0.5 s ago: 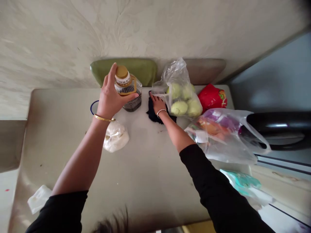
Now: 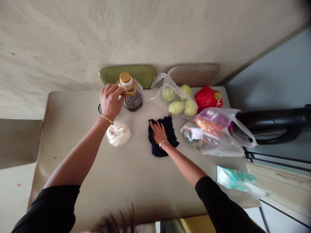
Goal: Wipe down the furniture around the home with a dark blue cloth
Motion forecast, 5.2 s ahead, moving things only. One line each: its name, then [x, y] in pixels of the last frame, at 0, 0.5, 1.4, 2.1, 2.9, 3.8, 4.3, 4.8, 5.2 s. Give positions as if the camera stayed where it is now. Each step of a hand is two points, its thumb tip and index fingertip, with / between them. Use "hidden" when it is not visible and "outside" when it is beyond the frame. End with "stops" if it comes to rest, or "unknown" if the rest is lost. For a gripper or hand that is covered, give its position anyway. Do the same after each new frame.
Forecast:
dark blue cloth: [163, 136] [151, 110] [148, 132] [171, 152] [171, 150] [163, 136] [161, 132] [159, 134] [161, 139]
oil bottle with yellow cap: [130, 94] [137, 146] [86, 181] [124, 110] [138, 96] [136, 98] stops
small bag of white buns: [119, 133] [119, 133] [119, 133] [119, 133] [119, 133] [119, 133] [118, 132] [122, 136] [112, 160]
left hand: [126, 94]/[123, 93] [130, 147]/[130, 150] [65, 207]/[58, 220] [98, 92]/[90, 93] [137, 80]/[134, 85] unknown
right hand: [153, 131]/[150, 121] [145, 98]/[144, 91] [139, 138]/[131, 133] [165, 152]/[168, 141] [164, 149]/[168, 137] [156, 132]/[160, 121] [153, 129]/[158, 120] [151, 135]/[156, 126] [155, 135]/[160, 125]

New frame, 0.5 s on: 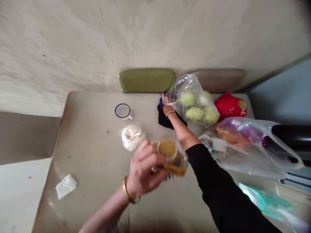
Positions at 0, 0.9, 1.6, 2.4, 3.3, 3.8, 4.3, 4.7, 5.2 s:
dark blue cloth: [167, 114] [164, 138] [189, 162] [188, 159] [180, 143] [177, 139] [176, 141] [177, 147] [173, 182]
oil bottle with yellow cap: [169, 159] [111, 193] [153, 115] [159, 100] [155, 101] stops
small bag of white buns: [133, 137] [133, 137] [133, 137] [133, 137] [133, 137] [132, 135] [136, 140] [126, 165] [133, 169]
left hand: [167, 160]/[168, 166] [94, 228]/outside [142, 95]/[140, 97] [165, 83]/[161, 88] unknown
right hand: [162, 102]/[161, 95] [154, 144]/[146, 137] [182, 161]/[185, 149] [181, 157]/[186, 145] [172, 138]/[177, 127] [170, 135]/[174, 125] [167, 142]/[172, 132] [171, 142]/[176, 131] [167, 190]/[165, 176]

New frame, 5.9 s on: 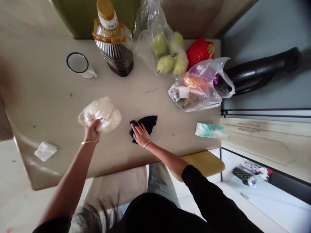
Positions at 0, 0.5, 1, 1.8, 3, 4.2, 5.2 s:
dark blue cloth: [143, 127] [159, 136] [166, 142] [153, 131] [169, 138] [89, 177] [111, 164]
small bag of white buns: [101, 115] [140, 88] stops
left hand: [100, 119]/[97, 116] [142, 84]/[134, 82] [165, 145]/[162, 144] [156, 142]/[153, 136] [169, 153]/[169, 147] [96, 191]/[94, 189] [111, 177]/[112, 175]
right hand: [133, 134]/[131, 124] [164, 134]/[163, 133] [172, 132]/[174, 128] [152, 126]/[146, 119] [171, 138]/[168, 129] [99, 174]/[95, 160] [109, 172]/[99, 171]

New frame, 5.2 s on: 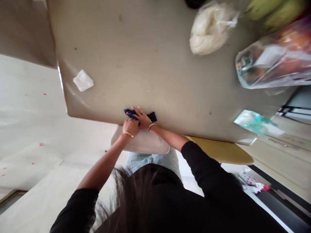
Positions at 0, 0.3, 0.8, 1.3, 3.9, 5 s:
dark blue cloth: [139, 116] [76, 121] [98, 124] [188, 121] [136, 90] [107, 109]
left hand: [139, 126]/[139, 126] [78, 132]/[79, 131] [99, 148]/[101, 147] [183, 142]/[189, 131] [127, 118]/[130, 109] [83, 108]/[87, 117]
right hand: [135, 123]/[127, 119] [78, 125]/[71, 122] [101, 117]/[105, 99] [197, 114]/[223, 100] unknown

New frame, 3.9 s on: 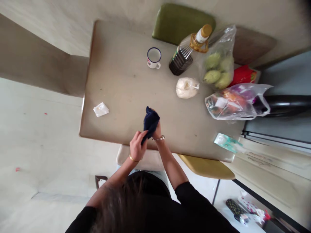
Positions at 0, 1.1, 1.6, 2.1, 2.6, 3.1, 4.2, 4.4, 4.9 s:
dark blue cloth: [150, 123] [132, 134] [153, 115] [155, 116] [158, 114] [155, 105] [149, 55] [139, 71] [114, 93]
white enamel mug with blue rim: [154, 58] [154, 58] [154, 58] [154, 58] [155, 57] [127, 75] [122, 102] [122, 105] [117, 123]
left hand: [144, 139]/[146, 134] [116, 133]/[116, 138] [148, 122]/[151, 119] [140, 97]/[143, 91] [158, 62]/[151, 41] [134, 79]/[120, 58] [124, 102]/[112, 87] [123, 105]/[109, 90] [117, 125]/[99, 111]

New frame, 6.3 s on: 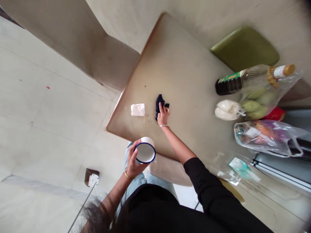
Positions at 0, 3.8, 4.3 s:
white enamel mug with blue rim: [145, 151] [107, 187] [87, 226]
left hand: [150, 157]/[137, 150] [120, 194]/[80, 197] [110, 221]/outside

